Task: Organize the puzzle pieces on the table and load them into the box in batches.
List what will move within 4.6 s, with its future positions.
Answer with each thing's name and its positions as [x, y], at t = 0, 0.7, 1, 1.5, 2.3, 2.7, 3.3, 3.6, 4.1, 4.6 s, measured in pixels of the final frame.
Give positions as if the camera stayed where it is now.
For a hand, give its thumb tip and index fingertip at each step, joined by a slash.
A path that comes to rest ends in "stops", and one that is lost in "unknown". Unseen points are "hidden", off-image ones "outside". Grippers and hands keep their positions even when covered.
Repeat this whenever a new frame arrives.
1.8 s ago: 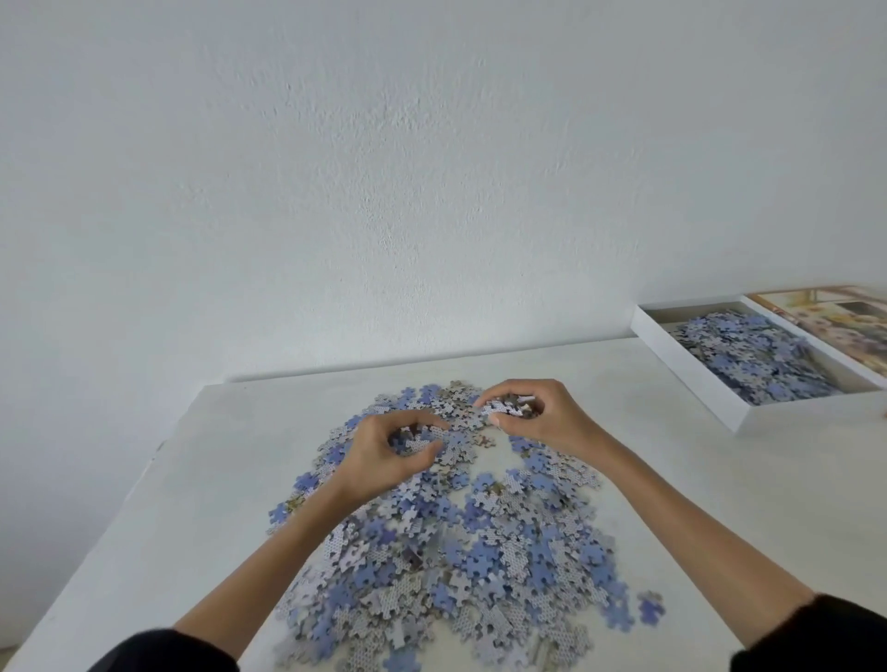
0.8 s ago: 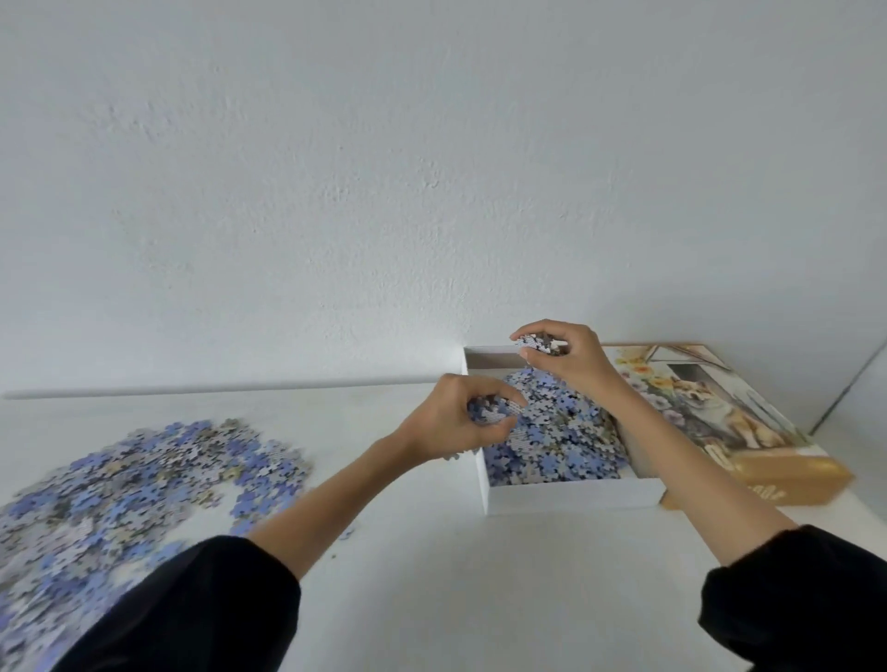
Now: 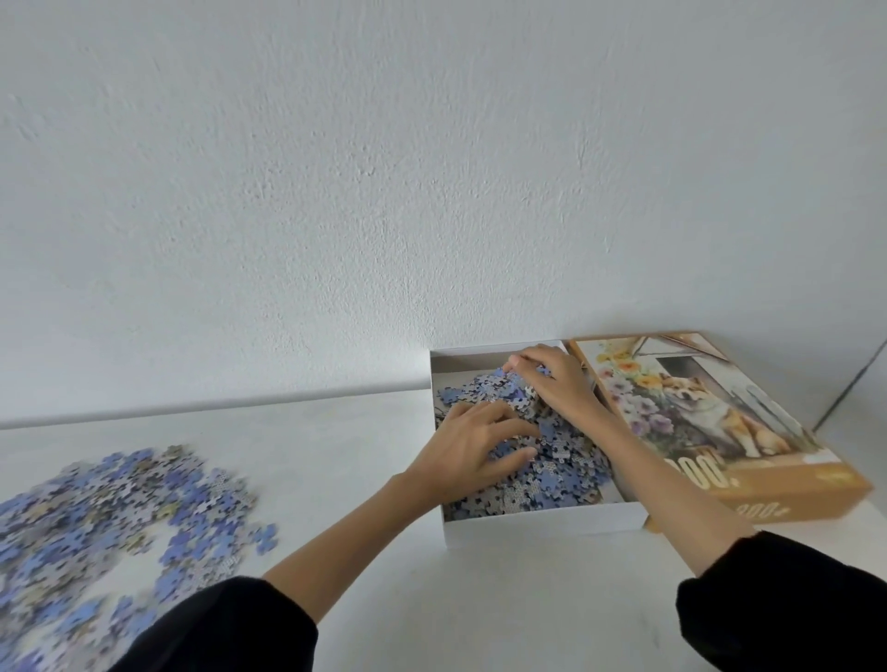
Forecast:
handful of puzzle pieces: hidden hidden hidden hidden hidden outside outside outside outside [238, 467]
handful of puzzle pieces: hidden hidden hidden hidden hidden [21, 598] [36, 544] [38, 538] [128, 487] [353, 404]
spread of loose blue puzzle pieces: [111, 547] [111, 547] [111, 547] [92, 644] outside outside outside stops
left hand: [537, 444]/[539, 431] [278, 476]/[305, 462] [60, 544]/[113, 510] outside outside outside outside outside [33, 539]/[39, 531] [269, 463]/[276, 458]
right hand: [511, 360]/[500, 372] [329, 387]/[312, 386] [156, 470]/[143, 466] outside/[98, 489] outside/[32, 532] outside/[30, 550] [11, 567]/outside [9, 554]/outside [113, 500]/[79, 471] [336, 416]/[316, 386]

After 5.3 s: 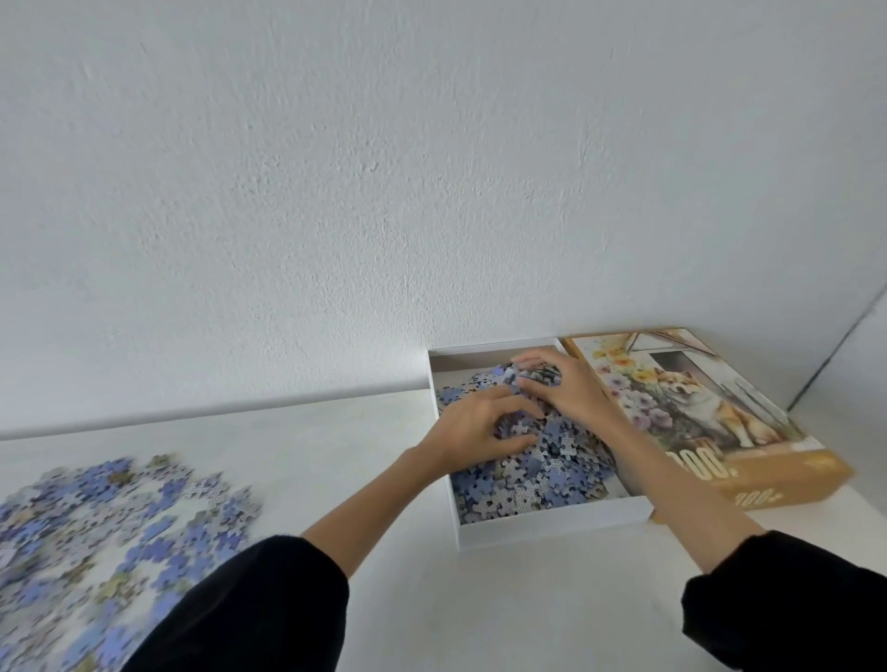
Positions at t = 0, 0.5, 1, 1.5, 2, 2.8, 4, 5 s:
handful of puzzle pieces: hidden hidden hidden hidden hidden hidden [57, 668] [94, 572]
spread of loose blue puzzle pieces: [104, 554] [104, 554] [104, 554] [104, 554] [189, 607] [190, 609] [85, 567] [85, 567]
left hand: [537, 434]/[538, 417] [519, 426]/[527, 427] [422, 423]/[440, 419] [143, 537]/[183, 516] outside outside outside outside
right hand: [512, 382]/[510, 365] [520, 363]/[511, 361] [458, 365]/[444, 363] [229, 497]/[216, 482] outside/[134, 578] outside [36, 668]/[16, 641] [65, 580]/[39, 563]

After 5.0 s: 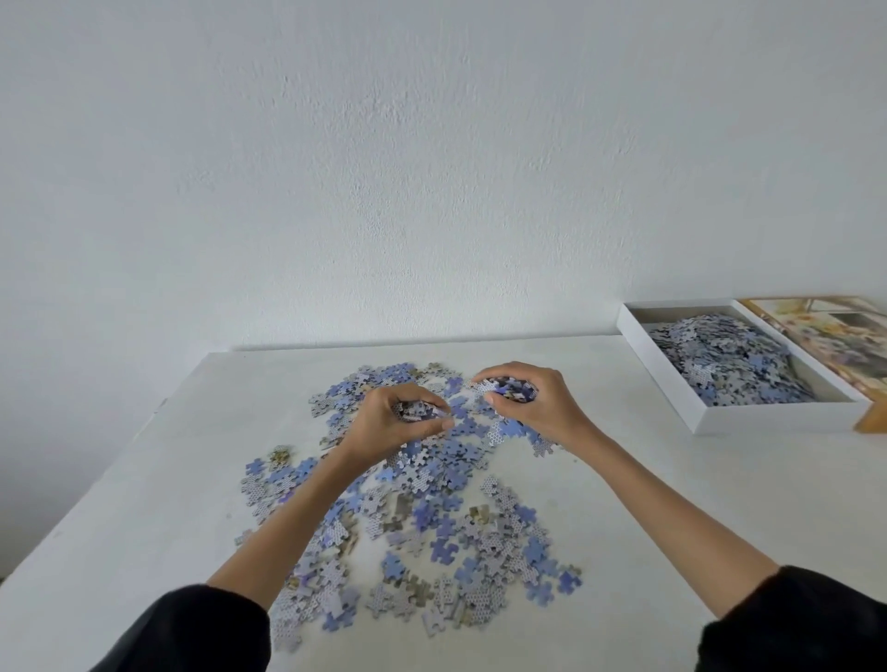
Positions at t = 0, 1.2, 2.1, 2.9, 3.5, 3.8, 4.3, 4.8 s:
handful of puzzle pieces: [419, 412] [759, 351] hidden hidden hidden hidden hidden hidden
handful of puzzle pieces: [506, 389] [738, 317] hidden hidden hidden hidden hidden hidden
left hand: [452, 424]/[448, 407] [795, 367]/[785, 356] [740, 368]/[737, 362] [732, 362]/[736, 365] [653, 375]/[656, 373] [533, 392]/[532, 390] [355, 415]/[328, 387] [355, 369]/[348, 349]
right hand: [486, 394]/[474, 381] [719, 322]/[710, 311] [716, 327]/[700, 322] [726, 321]/[705, 323] [645, 329]/[630, 320] [557, 368]/[542, 355] [480, 405]/[490, 376] [440, 363]/[446, 349]

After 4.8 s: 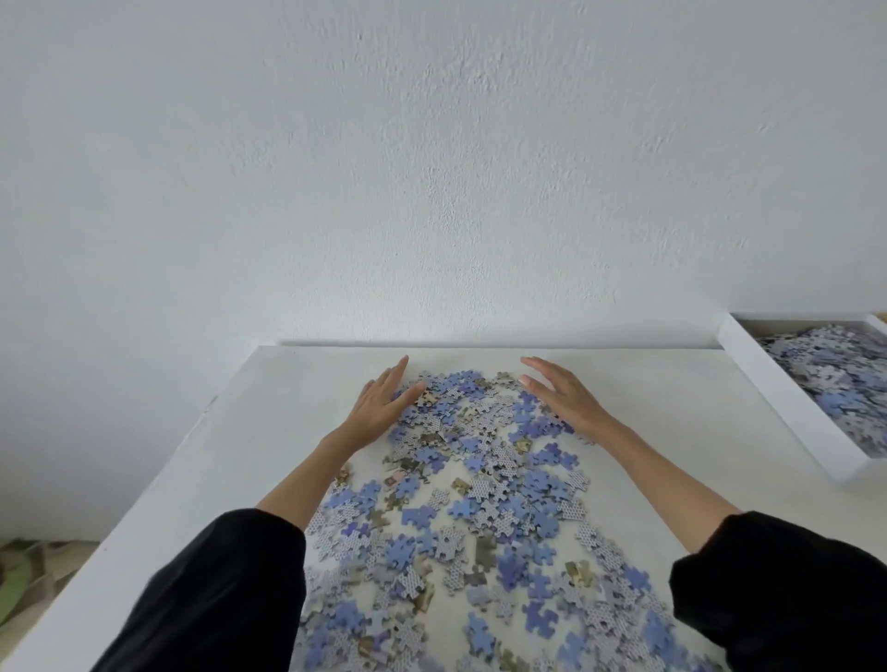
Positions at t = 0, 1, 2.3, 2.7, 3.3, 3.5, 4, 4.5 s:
handful of puzzle pieces: hidden hidden hidden [427, 478] [438, 450] [453, 447] [510, 467] [718, 423]
handful of puzzle pieces: hidden hidden hidden [503, 483] [529, 437] [545, 439] [616, 449] [815, 389]
spread of loose blue puzzle pieces: [471, 527] [484, 548] [481, 553] stops
left hand: [425, 383]/[409, 353] [446, 506]/[447, 397] [449, 537]/[452, 423] [461, 485]/[449, 465] [473, 453]/[481, 440] [491, 463]/[484, 438] [551, 477]/[534, 460] [767, 438]/[741, 416]
right hand: [519, 378]/[519, 358] [500, 520]/[473, 415] [499, 553]/[469, 446] [484, 505]/[480, 472] [503, 452]/[493, 423] [516, 455]/[506, 432] [585, 463]/[575, 446] [780, 401]/[766, 383]

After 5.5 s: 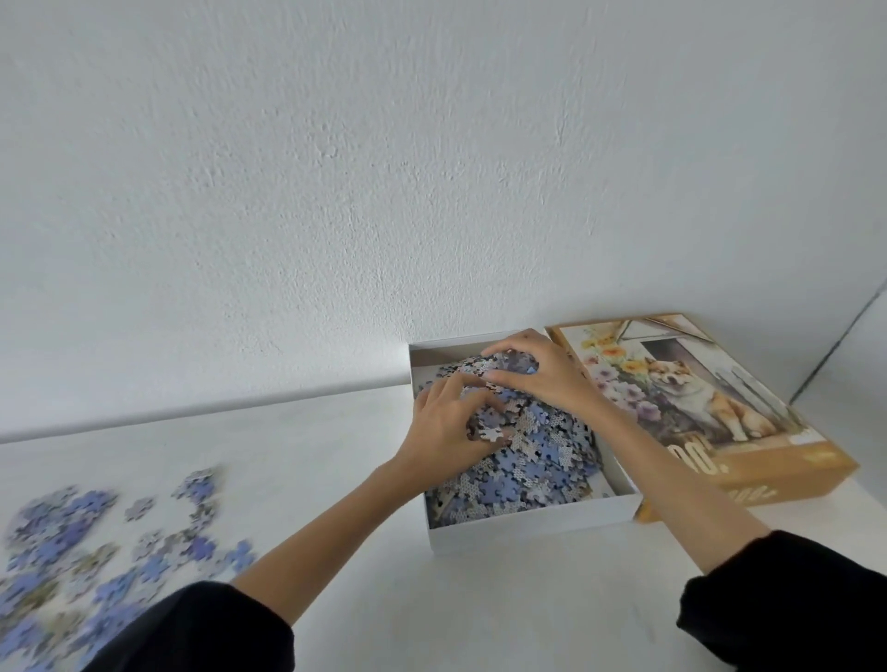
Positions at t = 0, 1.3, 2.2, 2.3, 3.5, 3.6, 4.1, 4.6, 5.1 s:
heap of blue puzzle pieces: [513, 443] [510, 433] [506, 432] [505, 432] [506, 425] [509, 427] [507, 419] stops
left hand: [507, 433]/[502, 409] [509, 428]/[491, 392] [502, 395]/[502, 364] [499, 396]/[494, 363] [502, 434]/[498, 406] [511, 430]/[508, 405] [515, 473]/[514, 439] [480, 461]/[482, 419] [198, 501]/[210, 444]
right hand: [484, 375]/[482, 356] [509, 363]/[499, 355] [514, 362]/[513, 334] [509, 367]/[510, 338] [526, 431]/[526, 423] [539, 433]/[535, 419] [562, 470]/[543, 453] [525, 433]/[498, 403] [287, 473]/[268, 435]

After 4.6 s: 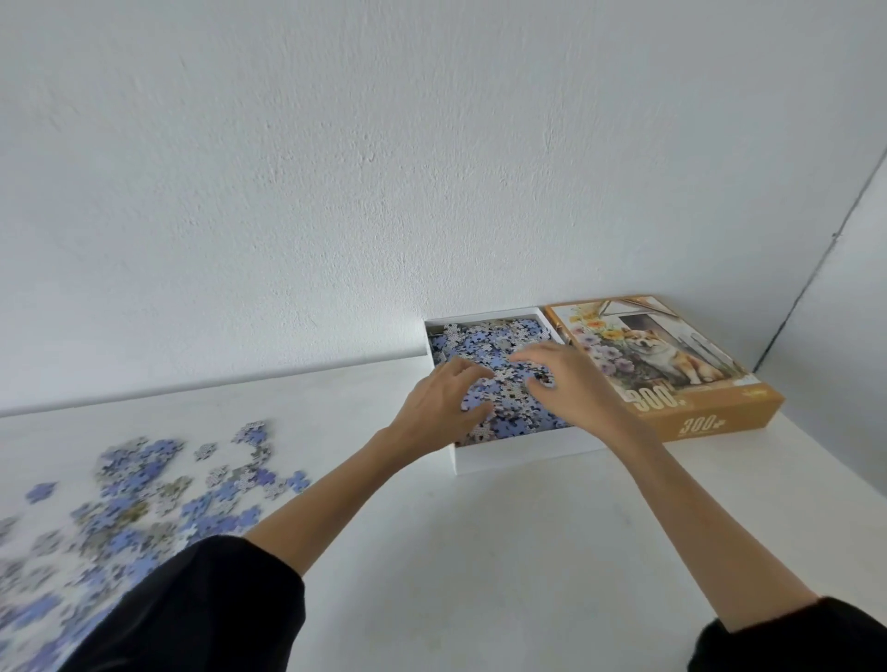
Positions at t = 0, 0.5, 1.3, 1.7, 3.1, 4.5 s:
spread of loose blue puzzle pieces: [139, 527] [139, 527] [139, 527] [139, 527] [186, 608] [121, 614]
left hand: [494, 395]/[494, 366] [280, 421]/[285, 381] [18, 617]/[83, 551] outside [102, 456]/[169, 441] outside
right hand: [528, 375]/[506, 354] [346, 402]/[329, 374] [100, 582]/[113, 543] [227, 484]/[264, 453] [179, 465]/[181, 440] outside/[149, 590]

